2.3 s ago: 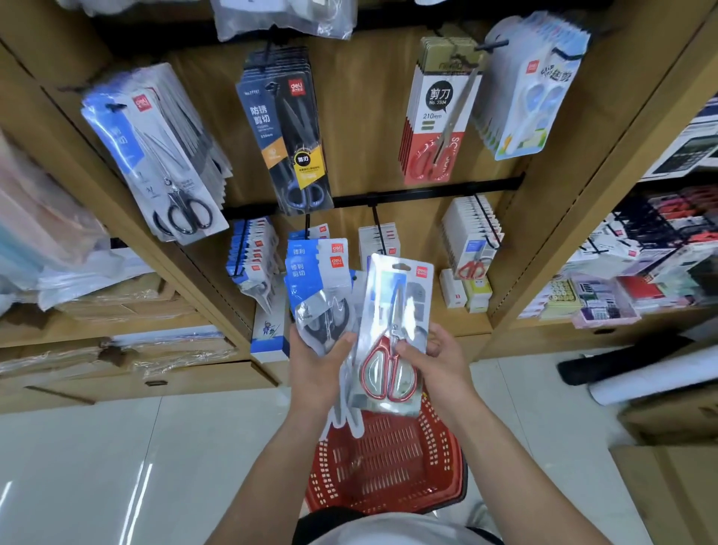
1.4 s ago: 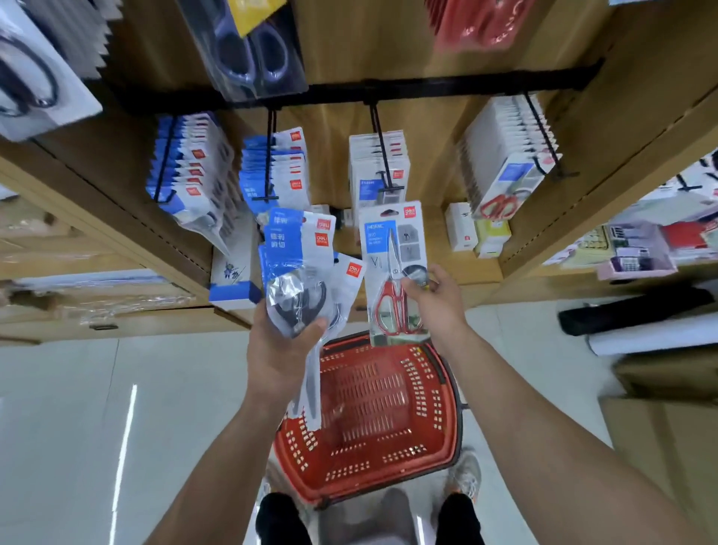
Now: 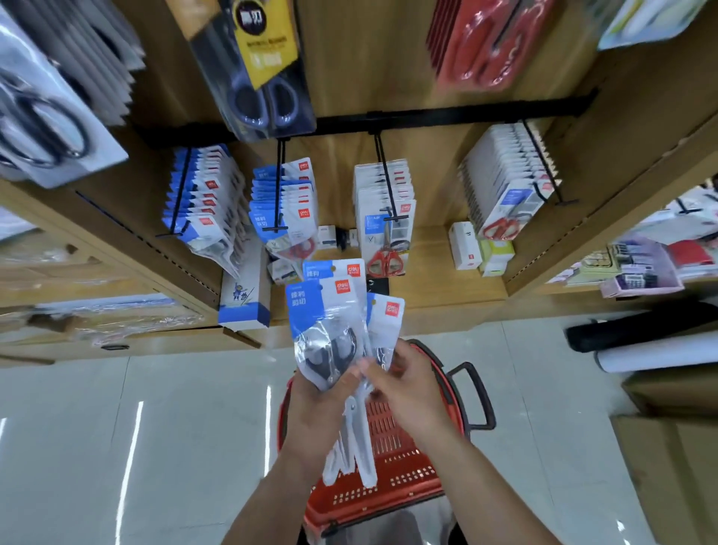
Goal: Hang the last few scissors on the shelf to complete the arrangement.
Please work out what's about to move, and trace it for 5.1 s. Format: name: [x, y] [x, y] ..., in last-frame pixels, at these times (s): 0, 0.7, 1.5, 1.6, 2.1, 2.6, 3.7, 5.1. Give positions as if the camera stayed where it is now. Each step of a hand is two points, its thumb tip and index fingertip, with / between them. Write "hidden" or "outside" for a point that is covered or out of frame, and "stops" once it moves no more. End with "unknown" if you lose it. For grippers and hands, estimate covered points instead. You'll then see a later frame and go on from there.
dark-handled scissors in blue-white pack: [379, 335] [415, 317] [355, 335] [322, 341] outside [88, 309] [216, 296] [187, 290]
dark-handled scissors in blue-white pack: [330, 346] [324, 315] [222, 334] [195, 337] outside outside [185, 342] [204, 333]
left hand: [361, 364]/[351, 335] [364, 335]/[344, 297] [274, 345]/[258, 308] [241, 346]/[227, 309] outside outside [178, 347]/[182, 339] [203, 337]/[192, 328]
right hand: [358, 359]/[358, 345] [409, 318]/[415, 302] [388, 292]/[394, 231] [359, 288]/[363, 213] outside [149, 268]/[150, 197] [223, 272]/[208, 252] [200, 328]/[204, 313]

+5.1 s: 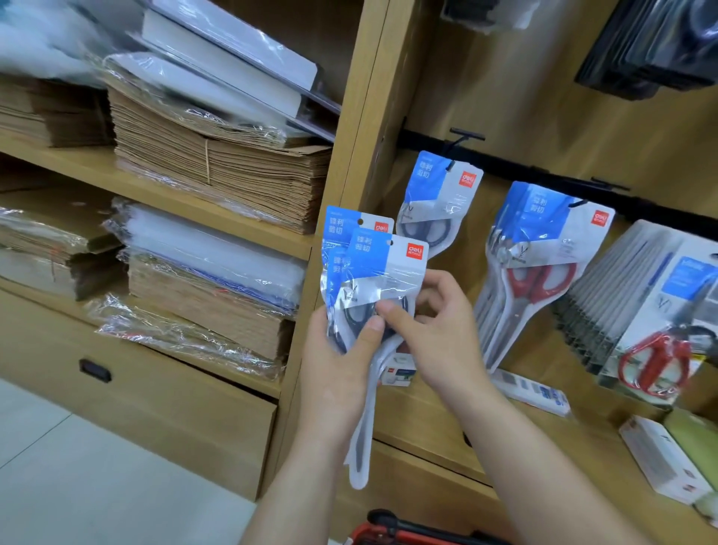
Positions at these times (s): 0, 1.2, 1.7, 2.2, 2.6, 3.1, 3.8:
dark-handled scissors in blue-white pack: [375, 315] [430, 214] [433, 218] [433, 218] hidden hidden hidden
dark-handled scissors in blue-white pack: [350, 230] [354, 316] [356, 321] [408, 249] [431, 224] [437, 208] hidden
dark-handled scissors in blue-white pack: hidden [348, 232] [347, 231] [348, 284] [351, 283] [367, 287] [432, 226]
left hand: [376, 316]/[363, 296] [354, 313]/[343, 292] [359, 320]/[349, 298] [352, 315]/[353, 301] [343, 320]/[348, 307] [354, 322]/[353, 312] [333, 317]/[338, 307]
right hand: [377, 301]/[402, 280] [435, 202]/[471, 169] [433, 235]/[453, 210] [431, 228]/[459, 186] [449, 197]/[480, 163] [414, 262]/[423, 231] [443, 225]/[474, 174]

